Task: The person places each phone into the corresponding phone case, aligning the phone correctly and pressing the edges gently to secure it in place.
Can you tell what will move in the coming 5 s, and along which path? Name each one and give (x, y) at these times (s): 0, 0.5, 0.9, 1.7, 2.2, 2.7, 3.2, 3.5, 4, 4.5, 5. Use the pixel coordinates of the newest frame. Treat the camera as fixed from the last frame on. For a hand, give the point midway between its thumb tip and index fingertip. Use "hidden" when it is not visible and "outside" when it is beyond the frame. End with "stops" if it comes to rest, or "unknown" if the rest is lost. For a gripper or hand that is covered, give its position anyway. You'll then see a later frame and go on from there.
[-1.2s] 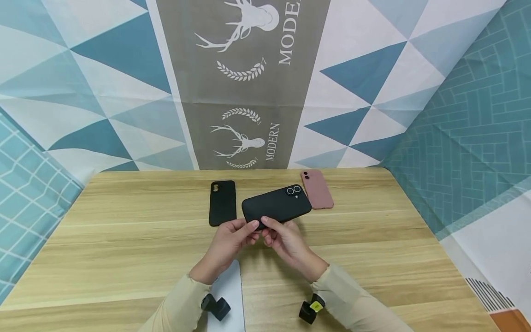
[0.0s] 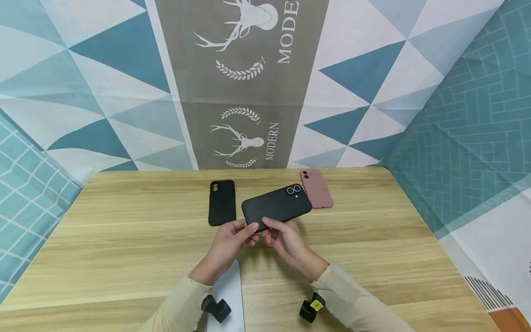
phone in black case: (276, 206) (275, 202) (273, 200) (274, 214) (275, 216) (271, 211) (279, 206) (283, 200) (288, 195) (288, 192) (288, 190)
left hand: (253, 230) (253, 228) (253, 226) (249, 224) (255, 231) (254, 226) (226, 202) (213, 196) (211, 198) stops
right hand: (259, 224) (269, 213) (278, 208) (282, 211) (282, 210) (276, 212) (285, 207) (290, 201) (293, 193) stops

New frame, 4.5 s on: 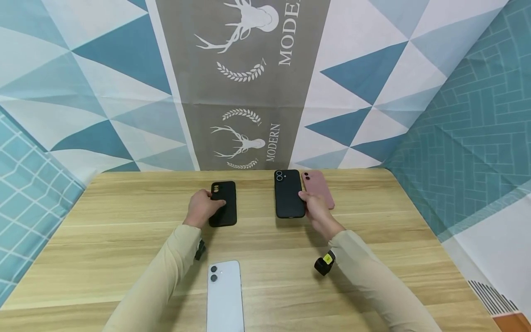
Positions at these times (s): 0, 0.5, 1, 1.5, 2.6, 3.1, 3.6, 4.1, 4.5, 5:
right hand: (295, 193) (295, 191) (295, 191) (295, 190) (292, 197) (292, 198) (280, 201) (240, 242) (227, 267) (225, 277)

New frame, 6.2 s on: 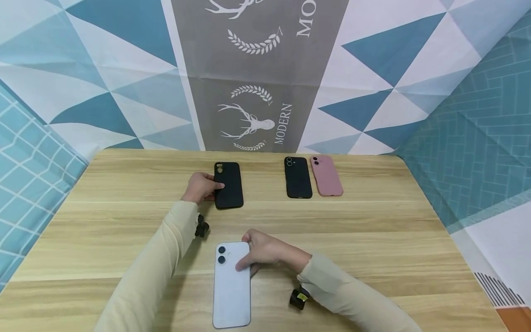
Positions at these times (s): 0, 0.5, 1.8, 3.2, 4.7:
black phone case: (229, 185) (228, 185) (220, 183) (226, 193) (242, 200)
white phone: (232, 284) (233, 283) (256, 254) (275, 225) (269, 216)
left hand: (212, 182) (212, 182) (202, 179) (209, 188) (226, 196)
right hand: (233, 261) (230, 260) (255, 229) (278, 202) (273, 194)

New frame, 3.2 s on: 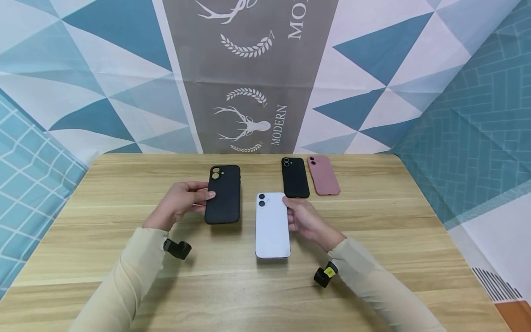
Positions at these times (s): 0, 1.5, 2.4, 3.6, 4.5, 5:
black phone case: (223, 195) (239, 201) (245, 203) (251, 207) (256, 208) (257, 209)
white phone: (272, 225) (267, 216) (267, 214) (271, 212) (274, 213) (274, 215)
left hand: (206, 190) (222, 197) (228, 199) (234, 202) (239, 204) (241, 206)
right hand: (274, 202) (269, 194) (269, 190) stops

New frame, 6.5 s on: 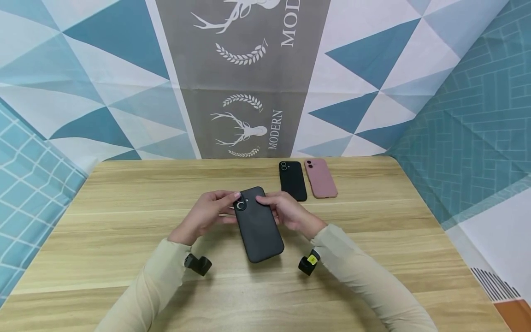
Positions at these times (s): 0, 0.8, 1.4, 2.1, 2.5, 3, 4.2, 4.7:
black phone case: (258, 224) (261, 232) (258, 222) (242, 191) (240, 188) (241, 189) stops
left hand: (234, 197) (239, 212) (232, 206) (210, 192) (207, 193) (209, 194) (230, 195) (228, 196)
right hand: (250, 203) (246, 210) (253, 203) (260, 210) (258, 202) (261, 197) (259, 194) (265, 190)

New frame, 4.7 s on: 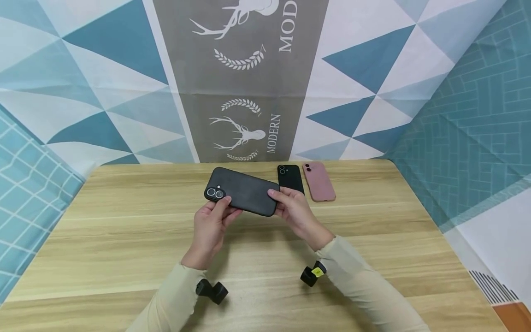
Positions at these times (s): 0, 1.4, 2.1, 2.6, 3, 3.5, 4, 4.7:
black phone case: (242, 191) (253, 213) (254, 215) (252, 202) (248, 206) (249, 204) (244, 193) (238, 190)
left hand: (226, 200) (241, 207) (243, 209) (237, 209) (231, 205) (223, 200) (241, 204) (259, 201)
right hand: (264, 193) (258, 188) (264, 188) (272, 186) (273, 196) (273, 203) (269, 199) (263, 197)

